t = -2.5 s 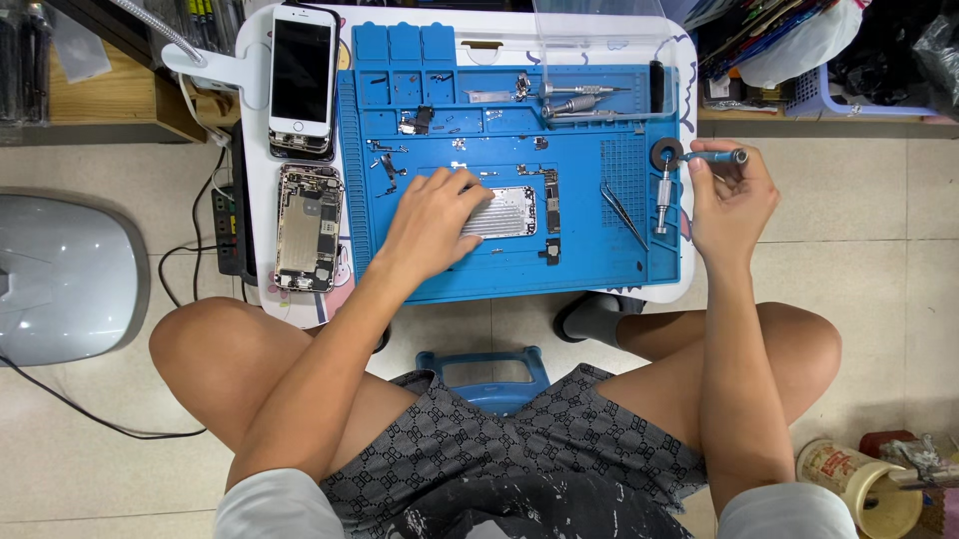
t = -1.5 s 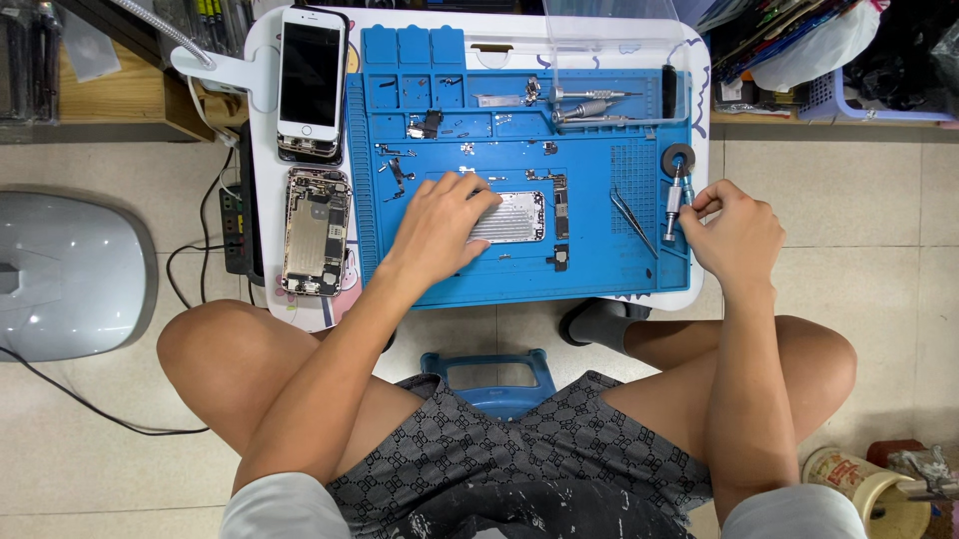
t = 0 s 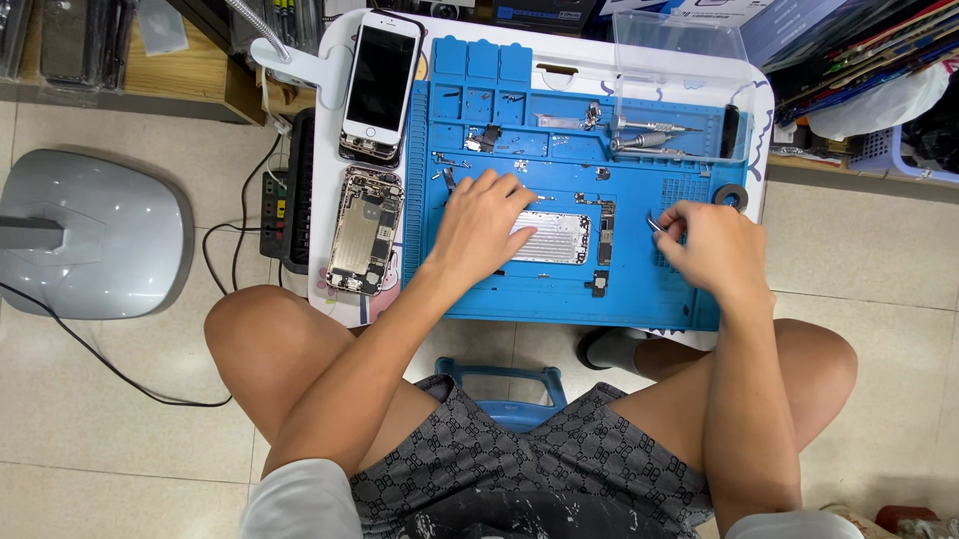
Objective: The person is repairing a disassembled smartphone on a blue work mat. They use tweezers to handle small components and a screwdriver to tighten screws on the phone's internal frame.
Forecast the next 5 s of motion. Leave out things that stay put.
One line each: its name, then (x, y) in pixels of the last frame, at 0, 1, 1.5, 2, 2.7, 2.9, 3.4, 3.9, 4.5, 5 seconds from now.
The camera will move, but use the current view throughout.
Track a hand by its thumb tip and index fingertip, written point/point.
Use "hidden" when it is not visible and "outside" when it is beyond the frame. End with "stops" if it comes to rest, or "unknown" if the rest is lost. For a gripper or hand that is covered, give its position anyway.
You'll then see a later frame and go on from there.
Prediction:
curved tweezers: (664, 232) (626, 208) (628, 208) (627, 207) (626, 200) (616, 196) (619, 198) (618, 200) (607, 198) (527, 145)
black phone speaker module: (490, 136) (490, 138) (474, 145) (457, 113) (438, 108) (437, 109) (437, 109) (448, 116) stops
tiny silver phone component: (472, 144) hidden hidden hidden hidden hidden hidden hidden hidden (456, 120)
left hand: (528, 230)/(529, 202) (476, 152)/(470, 136) (474, 153)/(470, 144) (458, 128)/(448, 115) (480, 143)/(471, 136) (476, 149)/(471, 143) (475, 150)/(469, 145) (478, 151)/(475, 150) (506, 145)/(514, 135) (445, 122)/(451, 109)
right hand: (662, 237)/(667, 230) (618, 210)/(615, 202) (616, 209)/(612, 201) (620, 208)/(615, 197) (625, 201)/(618, 192) (618, 197)/(610, 193) (615, 200)/(606, 194) (617, 202)/(608, 196) (597, 198)/(593, 181) (528, 142)/(520, 134)

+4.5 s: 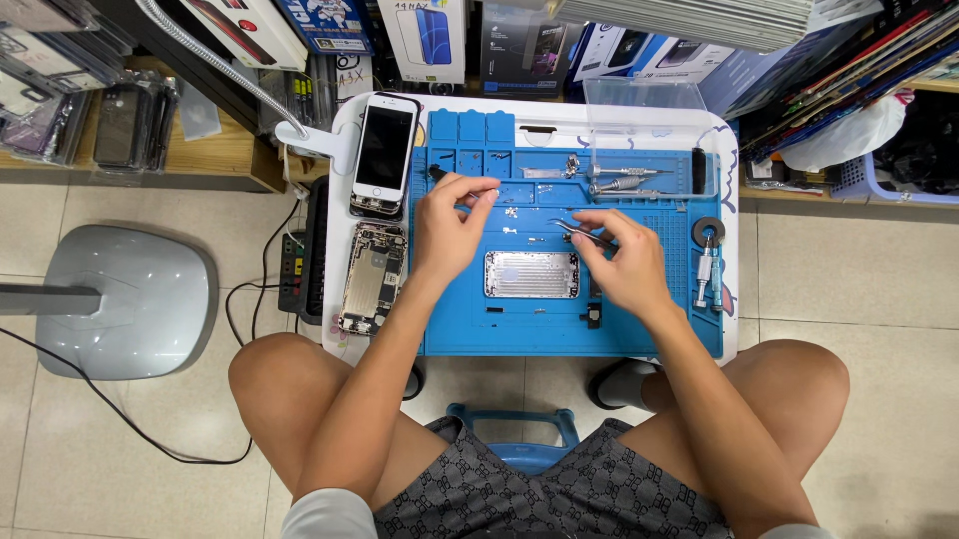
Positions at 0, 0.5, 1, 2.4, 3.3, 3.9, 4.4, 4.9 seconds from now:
curved tweezers: (586, 235) (512, 194) (507, 189) (597, 226) (592, 241) stops
tiny silver phone component: hidden (446, 177) (460, 178) (535, 228) (563, 253) stops
left hand: (492, 195)/(498, 186) (436, 179)/(442, 168) (450, 180)/(447, 163) (536, 233)/(534, 215) (561, 258)/(564, 234) (561, 259)/(563, 239) stops
right hand: (578, 235)/(572, 221) (512, 191)/(506, 185) (501, 187)/(498, 182) (592, 223)/(578, 209) (591, 241)/(577, 237) stops

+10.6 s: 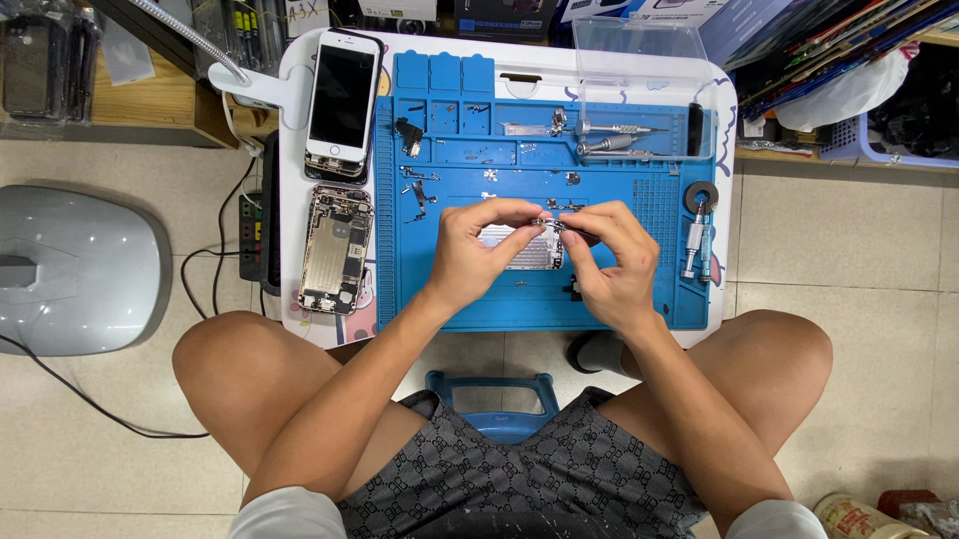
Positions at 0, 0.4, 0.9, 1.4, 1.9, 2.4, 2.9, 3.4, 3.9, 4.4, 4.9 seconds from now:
curved tweezers: (581, 229) (585, 227) (560, 237) (561, 236) (564, 234) (582, 231) (593, 235) stops

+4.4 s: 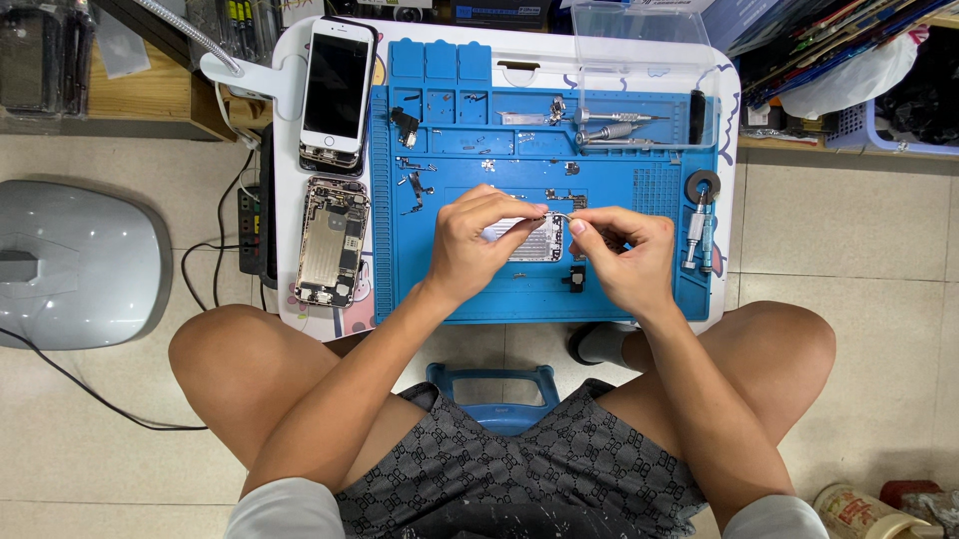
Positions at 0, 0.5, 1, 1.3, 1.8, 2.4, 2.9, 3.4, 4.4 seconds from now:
tiny silver phone component: (545, 214) (544, 214) (545, 214) (545, 215) (546, 217) (545, 219) (544, 219) (541, 211) (518, 196)
left hand: (541, 219)/(546, 218) (540, 216)/(545, 209) (541, 217)/(545, 210) (539, 216)/(548, 213) (538, 218)/(543, 220) (537, 222)/(542, 226) (540, 222)/(543, 229) (533, 215)/(536, 218) (522, 209)/(516, 193)

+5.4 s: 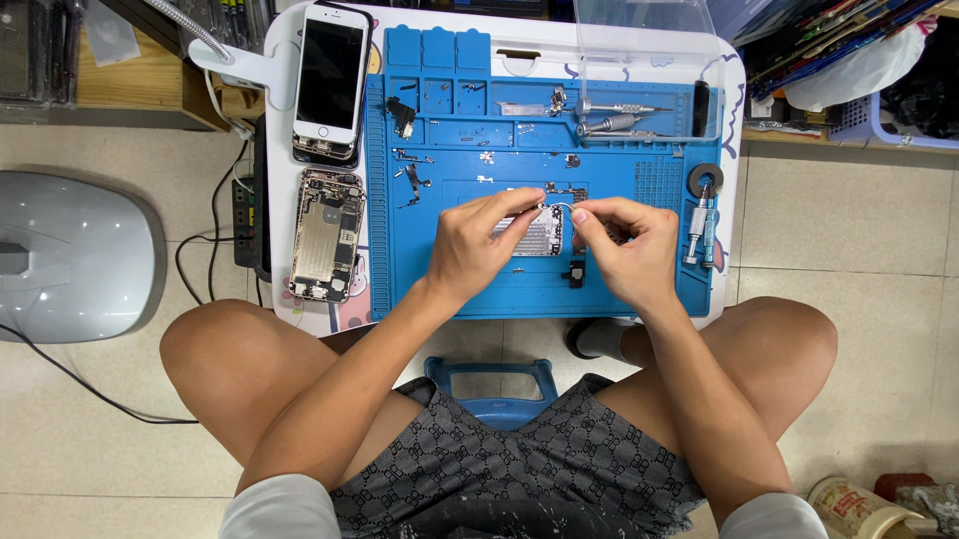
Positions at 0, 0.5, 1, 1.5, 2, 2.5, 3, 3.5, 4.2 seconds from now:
left hand: (533, 208)/(545, 194) (533, 213)/(547, 205) (532, 207)/(546, 207) (535, 210)/(545, 210) (537, 213)/(552, 213) (537, 214)/(553, 214) (535, 202)/(537, 189) (546, 214)/(546, 199) (545, 215)/(545, 198)

